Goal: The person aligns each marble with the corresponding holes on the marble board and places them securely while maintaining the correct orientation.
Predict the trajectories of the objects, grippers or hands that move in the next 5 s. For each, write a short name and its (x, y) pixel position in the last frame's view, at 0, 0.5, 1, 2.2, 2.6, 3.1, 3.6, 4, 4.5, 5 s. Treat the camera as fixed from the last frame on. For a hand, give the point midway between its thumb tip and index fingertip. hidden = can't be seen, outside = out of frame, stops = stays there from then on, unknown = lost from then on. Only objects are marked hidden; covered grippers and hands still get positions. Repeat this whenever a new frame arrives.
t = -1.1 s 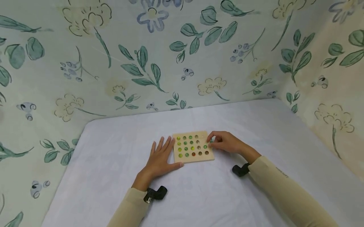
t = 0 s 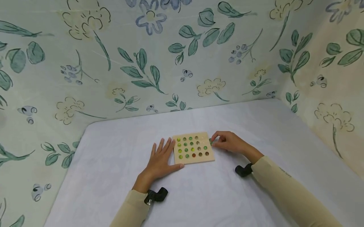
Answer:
green glass marble: (212, 143) (212, 143) (212, 142) (208, 142) (206, 141) stops
right hand: (215, 144) (215, 145) (215, 145) (211, 143) (208, 142) (207, 142) (207, 142) (209, 139) (213, 140) (213, 140)

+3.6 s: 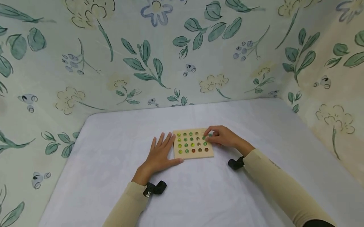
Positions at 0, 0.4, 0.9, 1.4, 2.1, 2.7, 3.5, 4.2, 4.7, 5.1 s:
dark green glass marble: (211, 136) (211, 136) (211, 135) (211, 136) (211, 135) (211, 135) (211, 134) (207, 132) (204, 132) (204, 133)

